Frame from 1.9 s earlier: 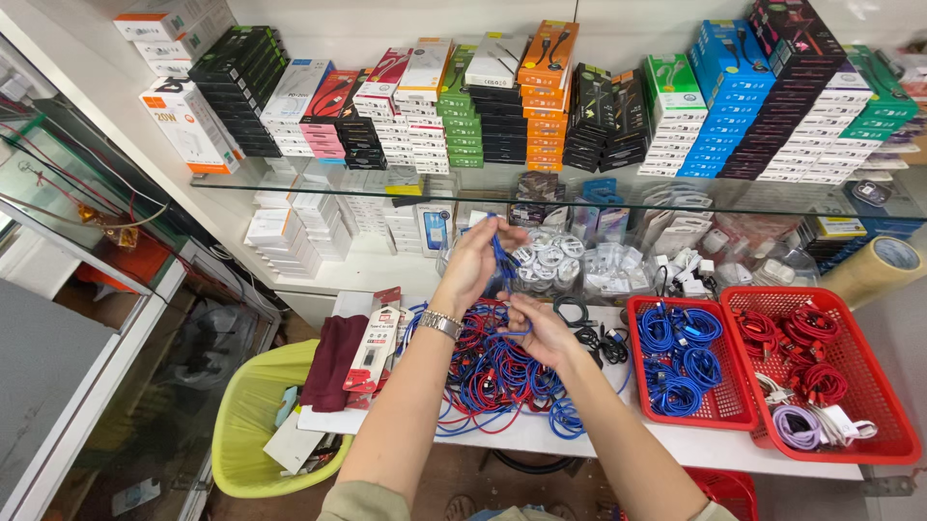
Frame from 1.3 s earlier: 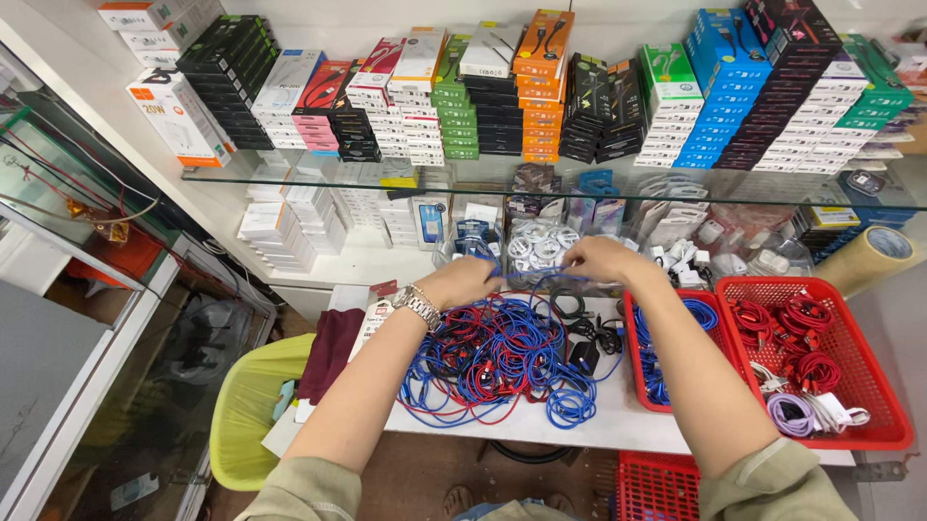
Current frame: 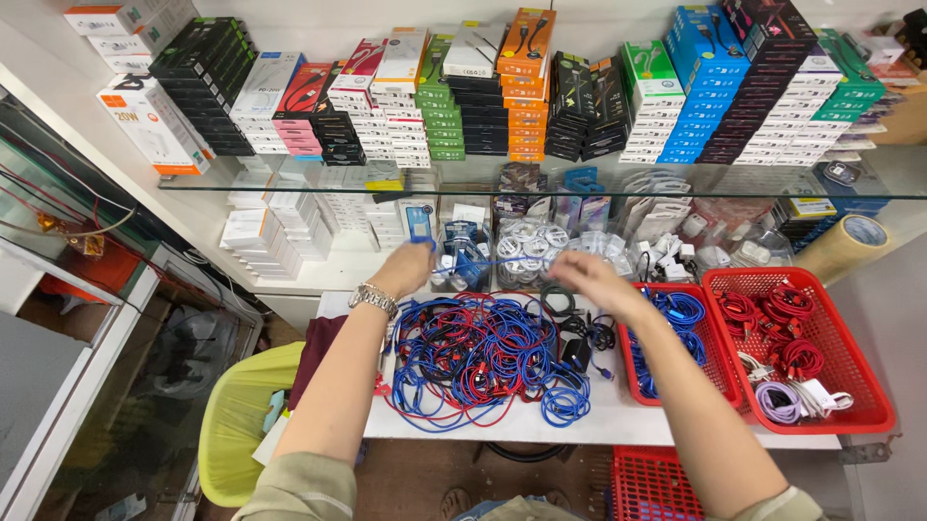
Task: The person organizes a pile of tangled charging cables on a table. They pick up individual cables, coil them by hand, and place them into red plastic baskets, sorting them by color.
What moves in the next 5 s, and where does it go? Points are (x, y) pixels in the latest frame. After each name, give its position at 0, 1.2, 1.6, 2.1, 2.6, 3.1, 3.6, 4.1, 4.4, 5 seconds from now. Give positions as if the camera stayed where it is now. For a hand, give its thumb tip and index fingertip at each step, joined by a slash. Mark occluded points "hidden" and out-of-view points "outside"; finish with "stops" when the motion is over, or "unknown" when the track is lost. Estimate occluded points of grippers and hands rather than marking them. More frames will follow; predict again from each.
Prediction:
blue charging cable: (439, 260) (495, 232) (514, 275) (533, 273) (556, 277) (560, 281) (570, 266) (597, 277) (607, 287) (631, 303)
left hand: (440, 251)/(431, 258) (489, 211)/(501, 221) (513, 259)/(507, 287) (525, 268)/(527, 273) (540, 275)/(543, 281) (554, 279)/(549, 277) (563, 268)/(558, 267) (589, 279)/(592, 280) (595, 288)/(598, 292) (617, 297)/(621, 300)
right hand: (555, 272)/(550, 280) (520, 297)/(513, 299) (549, 258)/(544, 260) (547, 263)/(538, 260) (591, 276)/(584, 271) (574, 319)/(573, 294) (571, 308)/(578, 306) (622, 304)/(628, 295) (618, 309)/(616, 304) (641, 312)/(636, 303)

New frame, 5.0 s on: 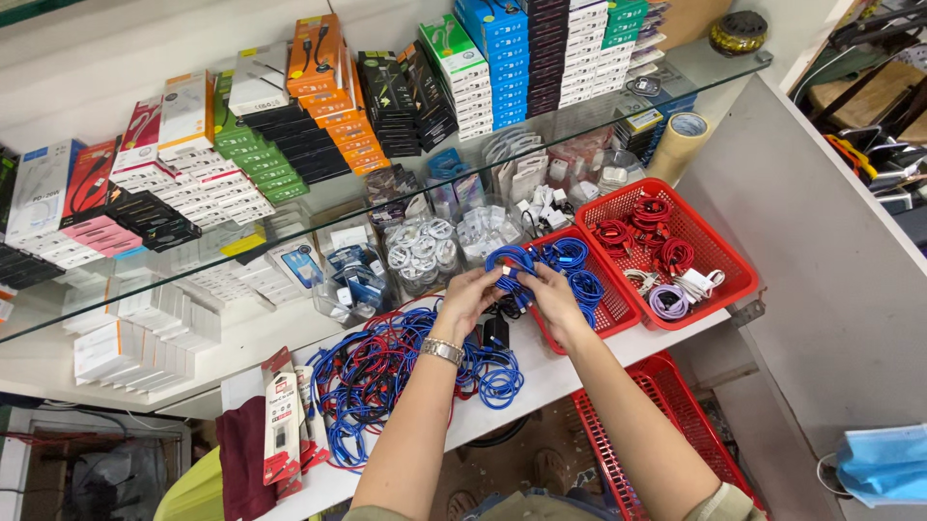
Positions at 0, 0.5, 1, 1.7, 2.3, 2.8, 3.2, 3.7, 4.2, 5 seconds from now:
blue charging cable: (511, 271) (536, 282) (561, 278) (561, 288) hidden hidden hidden hidden hidden hidden
red charging cable: hidden hidden hidden hidden hidden (390, 341) (406, 259) (451, 231) (452, 206) (428, 273)
left hand: (498, 270)/(503, 271) (530, 278)/(527, 279) (546, 277)/(546, 273) (547, 292)/(549, 295) (458, 274)/(458, 273) (367, 324)/(371, 321) (433, 313)/(428, 287) (474, 315)/(478, 326) (429, 248)/(442, 247) (410, 290)/(410, 287)
right hand: (521, 276)/(515, 269) (546, 283)/(548, 263) (578, 274)/(577, 265) (571, 284)/(569, 273) (476, 284)/(473, 274) (413, 351)/(409, 342) (385, 212)/(389, 217) (459, 143)/(449, 138) (443, 292)/(443, 304) (432, 271)/(436, 271)

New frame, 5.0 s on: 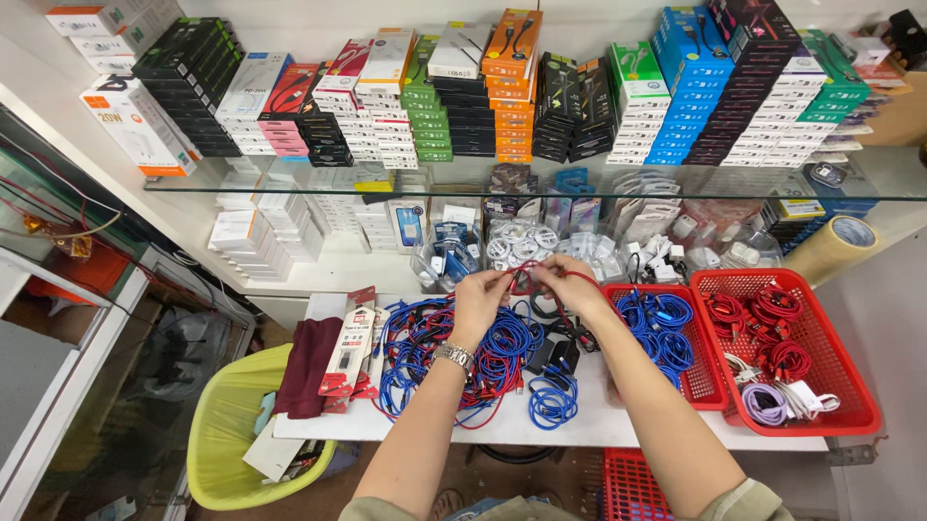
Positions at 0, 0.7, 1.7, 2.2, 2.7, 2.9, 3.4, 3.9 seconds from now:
red charging cable: (530, 271) (519, 278) (499, 242) (502, 241) (507, 275) (508, 255) (521, 286) (483, 256)
left hand: (508, 279)/(508, 277) (491, 264)/(494, 262) (459, 264)/(467, 264) (460, 252)/(474, 259) (495, 272)/(502, 294) (487, 240)/(496, 254) (512, 278)/(512, 295) (477, 234)/(489, 237)
right hand: (535, 271)/(537, 272) (544, 282)/(555, 277) (553, 263)/(556, 231) (534, 256)/(528, 256) (521, 269)/(518, 272) (531, 256)/(523, 264) (540, 273)/(535, 275) (496, 299)/(485, 314)

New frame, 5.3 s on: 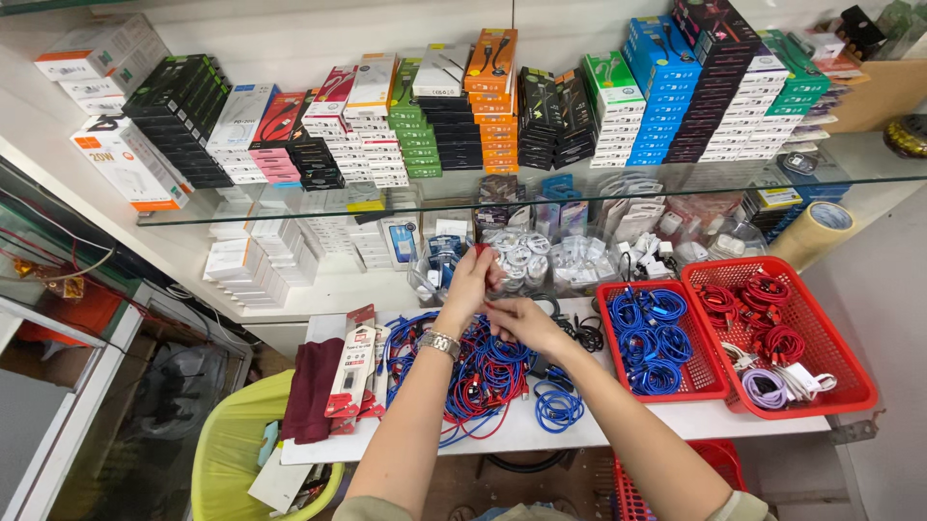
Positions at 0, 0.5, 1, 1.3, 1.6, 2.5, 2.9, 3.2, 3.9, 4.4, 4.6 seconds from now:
red charging cable: (482, 263) (499, 287) (515, 284) (523, 290) (522, 282) (665, 316) (768, 335) (783, 343) stops
left hand: (490, 248)/(497, 260) (502, 266)/(513, 287) (505, 266)/(505, 276) (516, 277)/(521, 278) (522, 271)/(522, 267) (656, 310)/(657, 308) (737, 327)/(736, 316) (760, 349)/(756, 331) (706, 296)/(719, 293) (525, 282)/(534, 276) (481, 294)/(489, 289)
right hand: (490, 316)/(480, 312) (505, 288)/(504, 258) (529, 266)/(522, 271) (533, 287)/(523, 280) (535, 279)/(532, 268) (686, 324)/(682, 316) (791, 343)/(794, 338) (815, 351)/(813, 347) (746, 286)/(744, 281) (553, 290)/(550, 286) (517, 329)/(515, 326)

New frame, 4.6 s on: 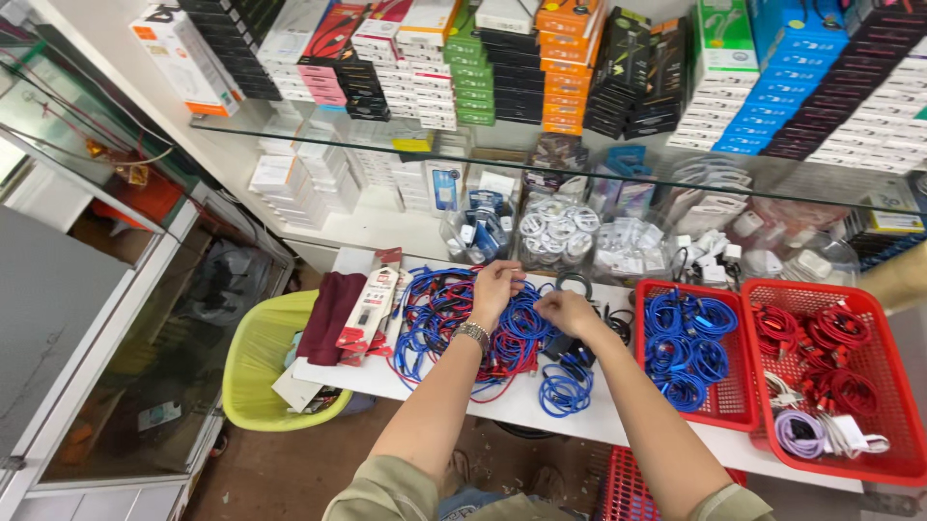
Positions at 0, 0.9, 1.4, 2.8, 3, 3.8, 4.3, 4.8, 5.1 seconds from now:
blue charging cable: (521, 316) (516, 255) (501, 222) (522, 240) (521, 228) (543, 233) (509, 253) (511, 265) (521, 241)
left hand: (508, 268)/(519, 264) (496, 250)/(507, 250) (418, 254)/(415, 258) (502, 236)/(503, 255) (471, 249)/(467, 263) (545, 231)/(545, 236) (443, 207)/(457, 217) (459, 207)/(471, 214) (550, 261)/(560, 274)
right hand: (540, 312)/(539, 307) (544, 244)/(538, 257) (604, 204)/(601, 208) (545, 235)/(538, 238) (581, 219)/(573, 226) (541, 216)/(527, 198) (603, 264)/(603, 265) (599, 309)/(594, 325) (536, 252)/(524, 261)

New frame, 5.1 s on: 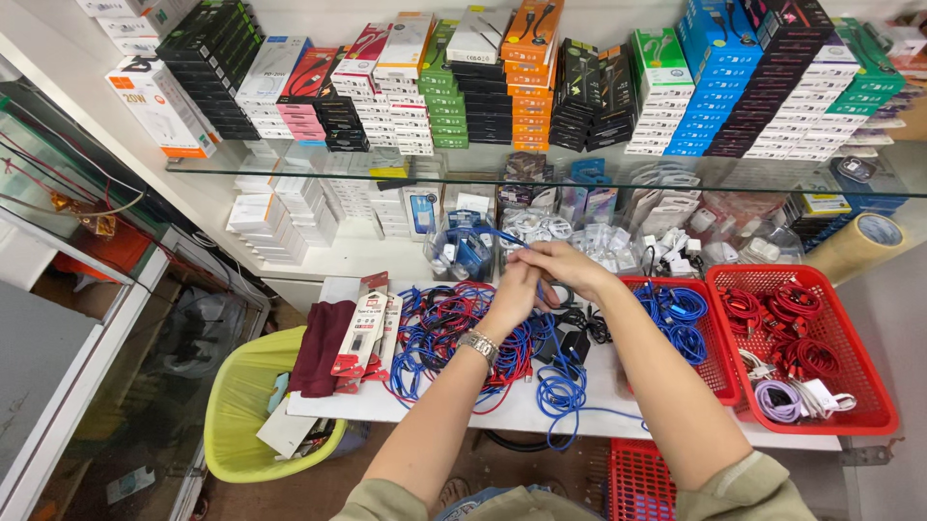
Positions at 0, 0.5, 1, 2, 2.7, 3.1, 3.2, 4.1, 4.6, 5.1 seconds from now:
blue charging cable: (510, 246) (536, 246) (497, 255) (525, 265) (500, 218) (484, 235) (499, 270) (494, 288) (474, 293) (472, 222)
left hand: (538, 262)/(548, 273) (520, 253)/(529, 275) (504, 233)/(514, 243) (522, 255)/(522, 282) (513, 203)/(521, 203) (500, 236)/(488, 235) (507, 250)/(502, 287) (509, 304)/(475, 295) (494, 280)/(485, 305) (485, 215)/(491, 215)
right hand: (525, 254)/(514, 265) (571, 231)/(561, 242) (497, 317)/(486, 329) (551, 250)/(544, 263) (543, 292)/(537, 295) (585, 247)/(568, 250) (596, 229)/(584, 235) (575, 294)/(575, 289) (636, 242)/(628, 231) (495, 333)/(495, 347)

